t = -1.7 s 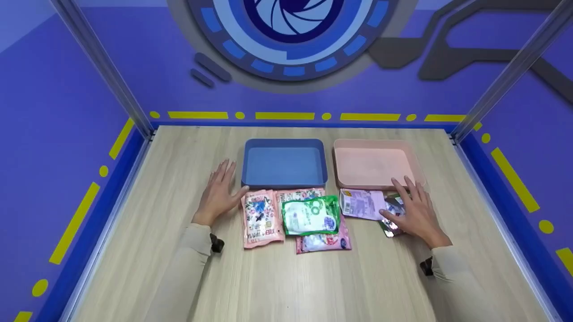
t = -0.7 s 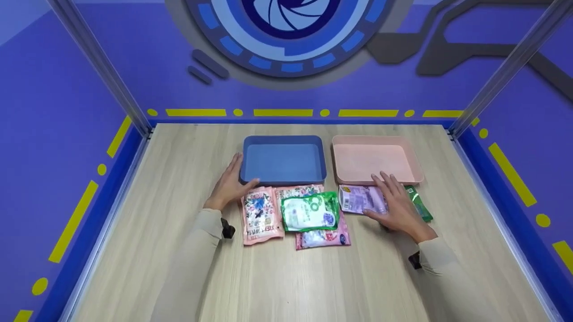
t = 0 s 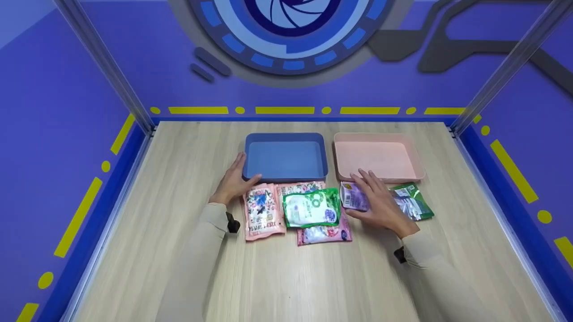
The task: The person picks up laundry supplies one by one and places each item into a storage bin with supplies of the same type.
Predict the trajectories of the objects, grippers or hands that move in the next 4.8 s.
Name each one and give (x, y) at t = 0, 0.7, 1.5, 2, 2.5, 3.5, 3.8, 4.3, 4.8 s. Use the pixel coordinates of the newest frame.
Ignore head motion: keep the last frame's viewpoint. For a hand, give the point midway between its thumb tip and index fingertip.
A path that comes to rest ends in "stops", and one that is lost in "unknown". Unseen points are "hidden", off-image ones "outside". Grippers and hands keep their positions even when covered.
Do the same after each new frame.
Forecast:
right hand: (351, 197) (329, 203) (313, 213) stops

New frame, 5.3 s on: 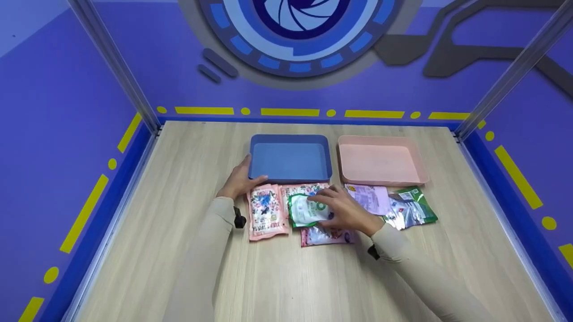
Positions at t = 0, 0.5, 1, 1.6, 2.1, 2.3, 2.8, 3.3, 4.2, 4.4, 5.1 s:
green and white laundry pouch: (314, 209) (314, 208) (313, 206) (311, 202) (311, 197) (311, 195) (311, 188) (309, 180) (306, 169) (305, 167) (304, 162)
right hand: (315, 215) (316, 215) (315, 212) (313, 208) (313, 203) (313, 201) (313, 194) (311, 185) (308, 174) (307, 172) (305, 168)

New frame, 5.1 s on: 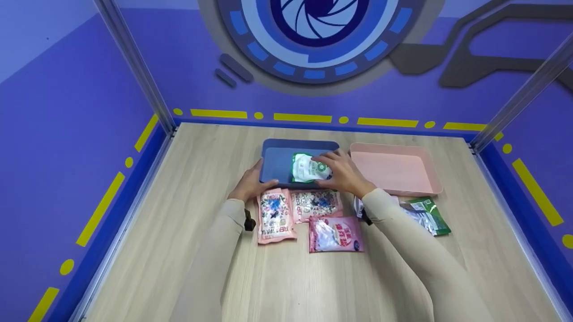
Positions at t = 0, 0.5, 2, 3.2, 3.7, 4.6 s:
green and white laundry pouch: (315, 168) (314, 166) (311, 160) (310, 156) (309, 156) (306, 160)
right hand: (316, 174) (315, 172) (312, 165) (311, 160) (309, 161) (308, 164)

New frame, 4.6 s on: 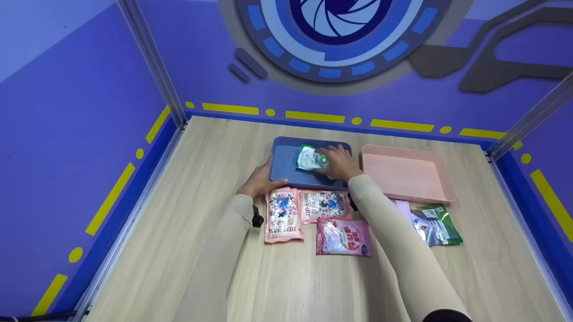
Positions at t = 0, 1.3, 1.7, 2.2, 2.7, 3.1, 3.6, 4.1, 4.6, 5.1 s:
right hand: (318, 164) (318, 168) (318, 169) (317, 170) (322, 171) (322, 177) (323, 185) (330, 191) (332, 201) (332, 211)

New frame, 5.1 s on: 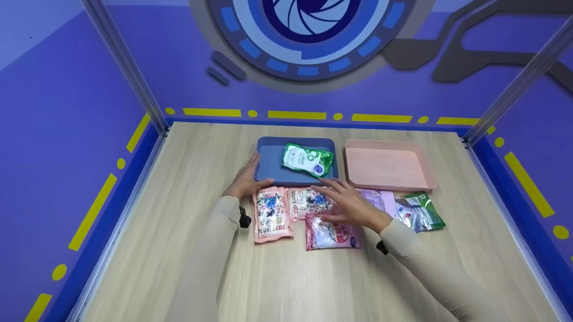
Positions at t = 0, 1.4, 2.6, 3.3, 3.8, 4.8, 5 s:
right hand: (319, 207) (322, 232) stops

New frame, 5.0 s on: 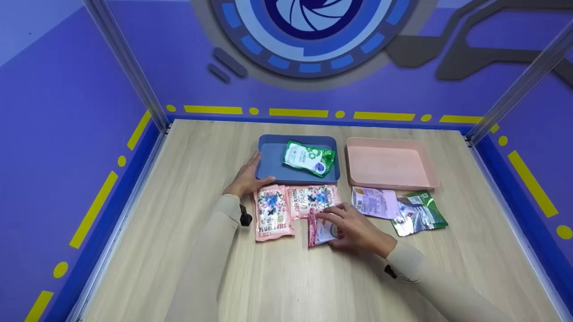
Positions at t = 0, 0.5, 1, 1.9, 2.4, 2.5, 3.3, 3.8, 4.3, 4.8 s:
dark pink laundry pouch: (332, 229) (332, 228) (332, 227) (333, 224) (333, 222) (333, 220) (332, 210) (330, 204) (325, 197) (323, 190)
right hand: (324, 232) (325, 232) (325, 231) (327, 229) (327, 228) (327, 226) (327, 217) (326, 212) (321, 201) (318, 196)

